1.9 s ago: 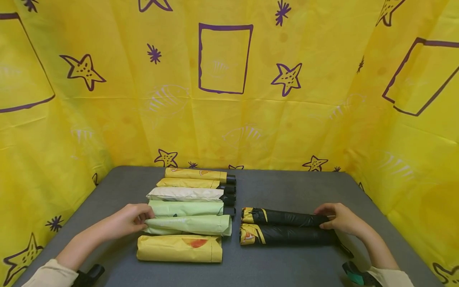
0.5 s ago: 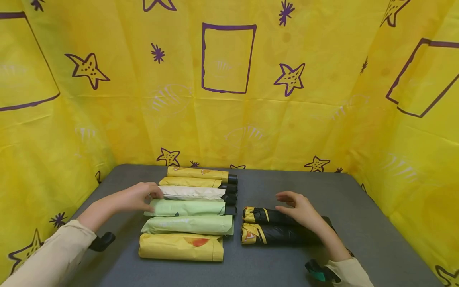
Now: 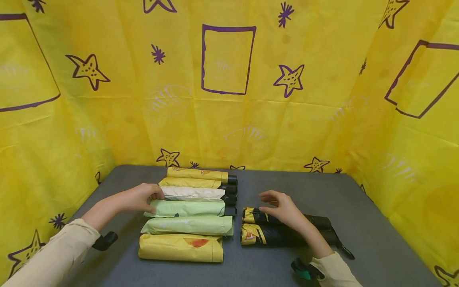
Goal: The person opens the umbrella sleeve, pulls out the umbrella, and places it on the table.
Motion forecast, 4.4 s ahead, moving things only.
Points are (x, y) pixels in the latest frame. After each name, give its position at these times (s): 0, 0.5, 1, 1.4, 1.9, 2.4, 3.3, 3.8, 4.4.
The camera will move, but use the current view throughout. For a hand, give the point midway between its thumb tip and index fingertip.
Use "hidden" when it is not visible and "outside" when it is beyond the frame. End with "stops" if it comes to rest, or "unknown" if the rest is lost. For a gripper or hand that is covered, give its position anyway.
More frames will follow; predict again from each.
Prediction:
right hand: (257, 204) (239, 205) (228, 209) (223, 212) (222, 215) (224, 212) (237, 204) (244, 201) (256, 199)

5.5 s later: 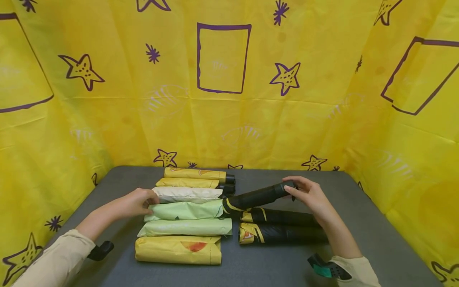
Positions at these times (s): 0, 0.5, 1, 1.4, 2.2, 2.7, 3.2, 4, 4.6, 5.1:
black umbrella with yellow tip: (252, 200) (262, 195) (275, 191) (279, 193) (282, 198) (282, 200) (283, 203) stops
left hand: (152, 213) (152, 213) (152, 213) (153, 213) (153, 214) (153, 214) (153, 214) (154, 214) (156, 208) (157, 194)
right hand: (282, 184) (298, 178) (310, 178) (315, 180) (314, 190) (313, 199) (313, 208) (314, 210) (297, 192) (275, 187)

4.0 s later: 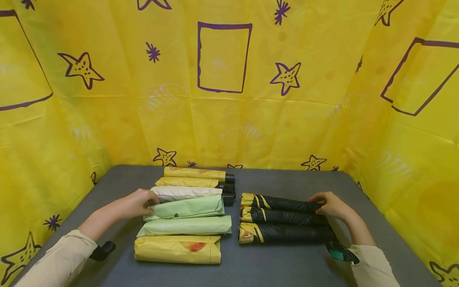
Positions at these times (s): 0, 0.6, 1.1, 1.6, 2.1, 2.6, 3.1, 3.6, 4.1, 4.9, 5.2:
left hand: (153, 213) (155, 207) (157, 193) (159, 192) (159, 194) (159, 194) (159, 195) (159, 195) stops
right hand: (313, 210) (297, 191) (274, 186) (254, 186) (238, 188) (225, 193) (222, 200) stops

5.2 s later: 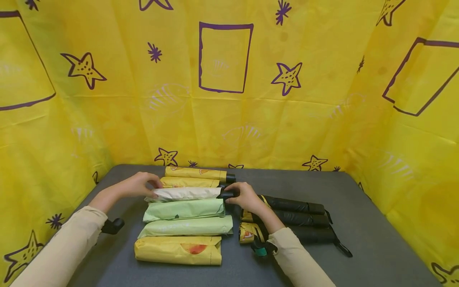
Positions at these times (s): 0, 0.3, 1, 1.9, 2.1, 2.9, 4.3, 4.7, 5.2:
black umbrella with green tip: (227, 195) (227, 194) (227, 193) (228, 189) (228, 188) (234, 188) (228, 188) (230, 188) (235, 188)
right hand: (222, 198) (222, 198) (223, 195) (238, 184) (242, 182) (260, 175) (254, 176) (257, 175) (268, 172)

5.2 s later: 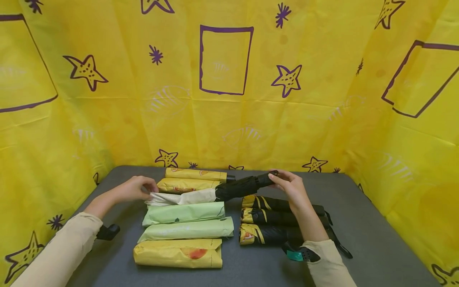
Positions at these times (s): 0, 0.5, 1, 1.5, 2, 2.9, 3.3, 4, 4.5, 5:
black umbrella with green tip: (235, 190) (242, 188) (245, 188) (259, 183) (270, 182) (278, 186) (279, 188) (280, 193) stops
right hand: (268, 173) (276, 171) (281, 171) (296, 168) (308, 169) (313, 177) (309, 186) (307, 199) stops

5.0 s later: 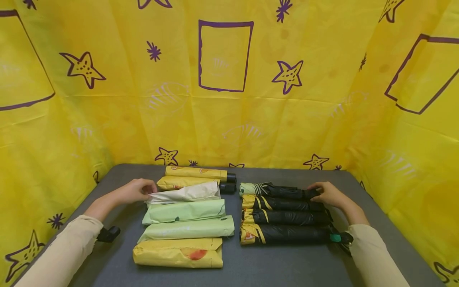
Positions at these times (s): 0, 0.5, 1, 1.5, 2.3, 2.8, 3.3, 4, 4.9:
left hand: (150, 199) (150, 197) (154, 187) (156, 182) (163, 179) (165, 179) (164, 180) (164, 181) (163, 184)
right hand: (309, 197) (305, 188) (286, 175) (263, 173) (239, 172) (227, 177) (222, 182) (223, 189) (220, 193)

